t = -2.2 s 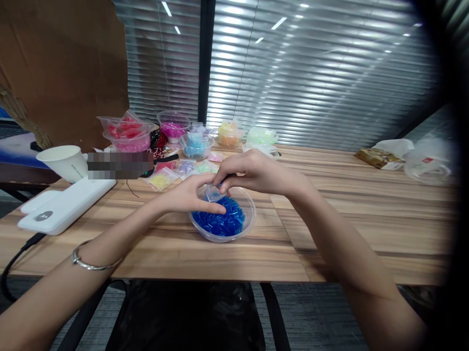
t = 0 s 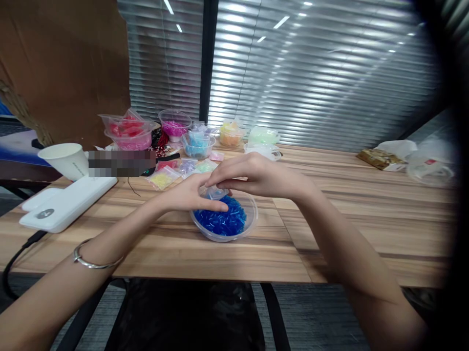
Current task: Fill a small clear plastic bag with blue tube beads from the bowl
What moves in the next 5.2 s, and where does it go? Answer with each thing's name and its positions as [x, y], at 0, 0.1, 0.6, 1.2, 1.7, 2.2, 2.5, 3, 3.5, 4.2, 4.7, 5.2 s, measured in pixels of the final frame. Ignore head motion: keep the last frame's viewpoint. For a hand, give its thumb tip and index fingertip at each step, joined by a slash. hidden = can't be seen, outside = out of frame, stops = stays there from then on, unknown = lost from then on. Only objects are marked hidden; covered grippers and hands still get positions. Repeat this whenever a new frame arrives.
small clear plastic bag: [215, 193] [214, 193] [215, 193] [215, 194] [216, 194] [214, 192] [213, 193] [213, 193] [212, 194] [213, 191] [210, 188] [205, 179]
left hand: [225, 210]/[231, 188] [225, 210]/[232, 187] [225, 210]/[230, 189] [226, 211]/[225, 194] [227, 211]/[224, 195] [225, 207]/[224, 189] [225, 209]/[227, 190] [226, 209]/[226, 193] [226, 209]/[219, 196] [224, 207]/[228, 183] [223, 200]/[224, 184] [216, 185]/[220, 173]
right hand: [221, 188]/[204, 190] [220, 188]/[203, 191] [217, 191]/[209, 192] [219, 185]/[216, 195] [219, 188]/[216, 198] [219, 189]/[207, 195] [217, 192]/[206, 195] [217, 194]/[206, 194] [216, 194]/[213, 199] [223, 189]/[203, 188] [224, 181]/[205, 185] [223, 200]/[210, 206]

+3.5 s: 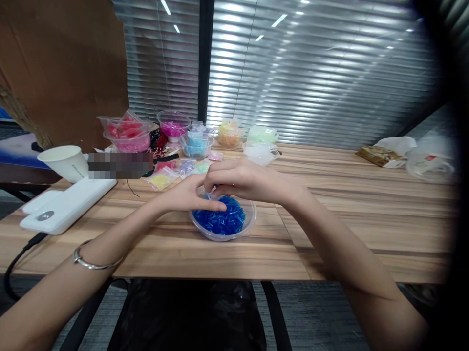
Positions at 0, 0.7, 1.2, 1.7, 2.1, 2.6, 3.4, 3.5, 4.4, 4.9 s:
small clear plastic bag: [210, 194] [211, 191] [209, 188] [204, 179] [206, 180] [205, 181] [202, 181] [203, 181] [204, 186] [209, 195]
left hand: [224, 209]/[218, 196] [223, 207]/[227, 183] [221, 200]/[223, 183] [214, 185]/[218, 173] [216, 187]/[219, 176] [215, 184]/[221, 176] [213, 187]/[214, 176] [212, 186]/[214, 175] [215, 194]/[216, 182] [214, 211]/[224, 191]
right hand: [214, 193]/[211, 199] [221, 189]/[201, 188] [221, 181]/[203, 185] [221, 200]/[208, 206] [224, 221]/[207, 217] [222, 213]/[213, 217] [224, 208]/[216, 215] [223, 213]/[213, 216] [225, 205]/[217, 209] [218, 191]/[207, 194]

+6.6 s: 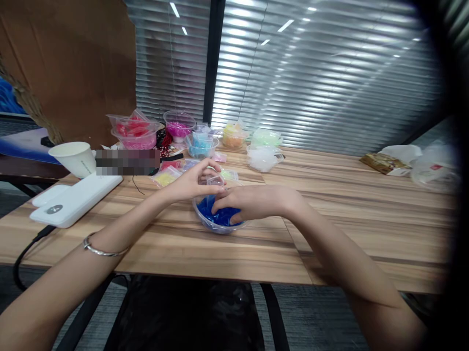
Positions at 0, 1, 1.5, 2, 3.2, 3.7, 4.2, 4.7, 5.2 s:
small clear plastic bag: [213, 182] [213, 186] [216, 193] [216, 194] [218, 194] [213, 191] [214, 185] [215, 190] [217, 196]
left hand: [222, 191]/[219, 173] [222, 197]/[222, 179] [224, 209]/[231, 185] [224, 209]/[232, 182] [224, 208]/[233, 184] [222, 204]/[225, 187] [222, 196]/[223, 182] [218, 203]/[231, 181] [222, 209]/[229, 193]
right hand: [233, 220]/[218, 219] [236, 202]/[226, 203] [229, 195]/[218, 194] [225, 194]/[213, 196] [233, 186]/[213, 196] [240, 192]/[227, 206] [231, 221]/[213, 218] [234, 213]/[224, 216] [225, 196]/[215, 197]

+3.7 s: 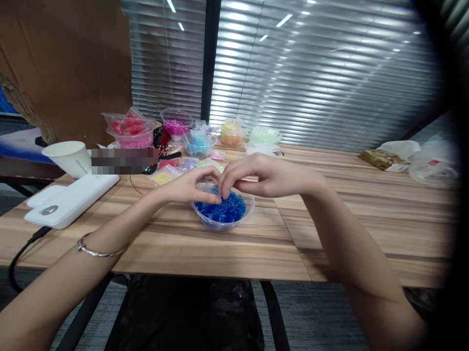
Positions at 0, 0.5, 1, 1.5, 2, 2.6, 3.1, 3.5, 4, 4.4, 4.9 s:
small clear plastic bag: [210, 189] [212, 183] [213, 188] [215, 194] [216, 196] [218, 197] [213, 191] [214, 191] [215, 194] [221, 198] [221, 200]
left hand: [220, 203]/[223, 185] [220, 194]/[221, 180] [216, 202]/[229, 179] [220, 208]/[227, 191] [219, 209]/[233, 181] [219, 212]/[230, 191] [217, 210]/[224, 188] [218, 209]/[224, 187] [219, 211]/[224, 190] [223, 214]/[228, 195] [222, 214]/[231, 196]
right hand: [238, 190]/[225, 204] [229, 219]/[211, 217] [232, 211]/[222, 215] [223, 195]/[213, 195] [224, 192]/[211, 194] [229, 185]/[211, 193] [236, 219]/[221, 215] [234, 214]/[222, 216] [235, 195]/[226, 198] [229, 193]/[218, 195] [229, 195]/[214, 195]

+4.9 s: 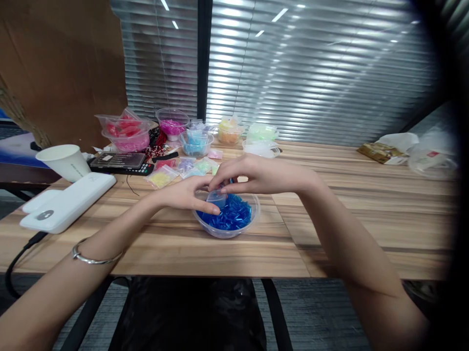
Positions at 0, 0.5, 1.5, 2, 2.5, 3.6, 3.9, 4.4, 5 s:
small clear plastic bag: [217, 199] [217, 200] [217, 201] [218, 200] [216, 199] [210, 189] [211, 191] [213, 193] [217, 197]
left hand: [218, 213]/[228, 194] [216, 214]/[234, 191] [217, 214]/[233, 192] [217, 214]/[229, 194] [216, 211]/[230, 190] [216, 206]/[218, 184] [216, 207]/[219, 184] [217, 210]/[223, 185] [221, 216]/[229, 188]
right hand: [224, 194]/[209, 195] [230, 189]/[214, 197] [234, 187]/[214, 199] [234, 186]/[214, 197] [239, 189]/[209, 195] [234, 221]/[218, 218] [232, 211]/[222, 215] [233, 197]/[224, 200] [226, 192]/[213, 194]

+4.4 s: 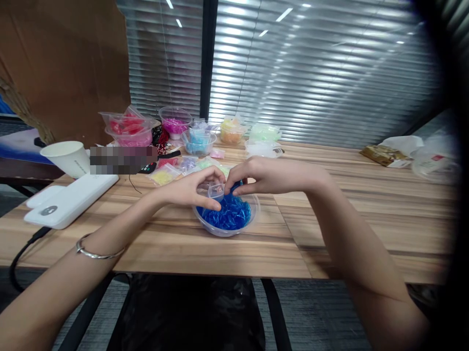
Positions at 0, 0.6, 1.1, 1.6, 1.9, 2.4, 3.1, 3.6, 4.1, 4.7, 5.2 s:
right hand: [236, 197]/[226, 199] [229, 191]/[216, 193] [231, 189]/[214, 191] [241, 184]/[218, 196] [242, 206]/[229, 212] [236, 214]/[225, 216] [231, 189]/[218, 192] [224, 194]/[208, 192] [225, 188]/[208, 193] [236, 186]/[228, 195] [234, 222]/[227, 213]

